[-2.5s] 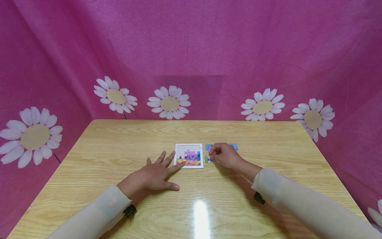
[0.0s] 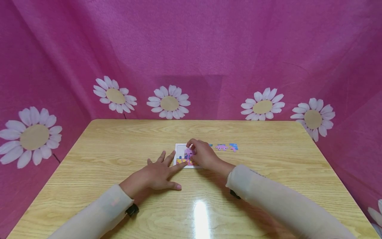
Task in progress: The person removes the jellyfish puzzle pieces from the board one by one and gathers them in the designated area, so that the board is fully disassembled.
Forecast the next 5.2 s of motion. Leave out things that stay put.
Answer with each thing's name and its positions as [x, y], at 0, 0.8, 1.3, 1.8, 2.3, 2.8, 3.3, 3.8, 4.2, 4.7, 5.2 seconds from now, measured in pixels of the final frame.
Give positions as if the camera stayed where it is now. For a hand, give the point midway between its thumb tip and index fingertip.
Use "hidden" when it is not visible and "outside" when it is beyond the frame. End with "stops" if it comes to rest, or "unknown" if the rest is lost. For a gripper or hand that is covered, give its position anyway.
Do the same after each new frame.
pink and purple jellyfish puzzle piece: [189, 154] [188, 152] [198, 152] [213, 152] [223, 157] [222, 158] [223, 158] hidden hidden hidden hidden
right hand: [191, 151] [190, 150] [200, 149] [215, 150] [224, 153] [223, 154] [223, 154] [210, 151] [201, 153] stops

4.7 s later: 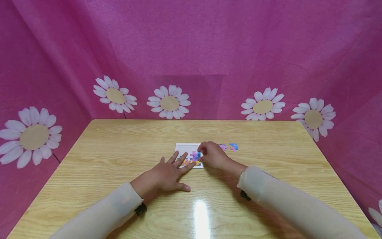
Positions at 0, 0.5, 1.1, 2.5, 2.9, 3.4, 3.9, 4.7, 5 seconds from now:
pink and blue puzzle piece: [196, 155] [196, 154] [197, 153] [233, 156] [236, 158] stops
right hand: [201, 154] [200, 153] [203, 150] [236, 153] [239, 155] [238, 157] [238, 157] [229, 151] [217, 151]

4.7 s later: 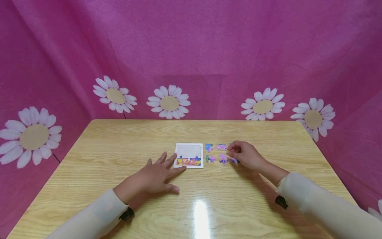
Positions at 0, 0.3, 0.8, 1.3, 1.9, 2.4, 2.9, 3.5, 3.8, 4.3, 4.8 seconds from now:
right hand: [229, 151] [217, 151] [202, 153] [189, 158] [187, 160] [187, 161] [187, 160] [186, 159] [186, 157] [186, 157] [192, 156]

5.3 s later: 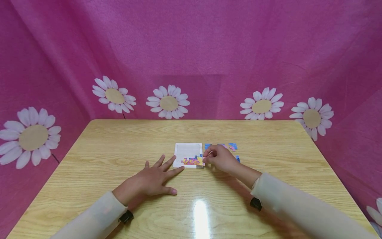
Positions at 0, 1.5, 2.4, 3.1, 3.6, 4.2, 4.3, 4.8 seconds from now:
yellow and orange corner puzzle piece: [201, 160] [210, 171] stops
right hand: [206, 158] [214, 166] [196, 159] [192, 160] stops

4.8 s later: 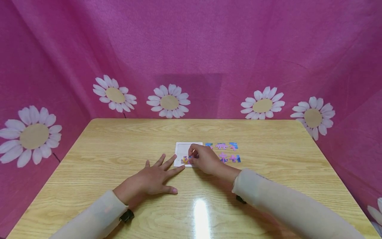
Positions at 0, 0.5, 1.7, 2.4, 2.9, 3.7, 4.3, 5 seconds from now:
pink and yellow puzzle piece: [188, 159] [198, 161] [224, 170] stops
right hand: [192, 157] [202, 158] [230, 166] [228, 167] [221, 162] [199, 159] [198, 157] [196, 157]

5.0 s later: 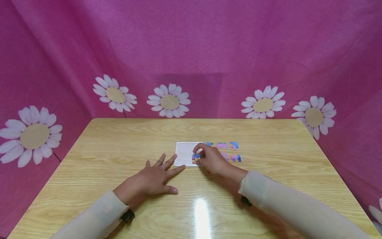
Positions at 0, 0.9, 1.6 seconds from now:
blue and yellow corner puzzle piece: [196, 158] [210, 160] [232, 164]
right hand: [197, 156] [211, 157] [231, 160]

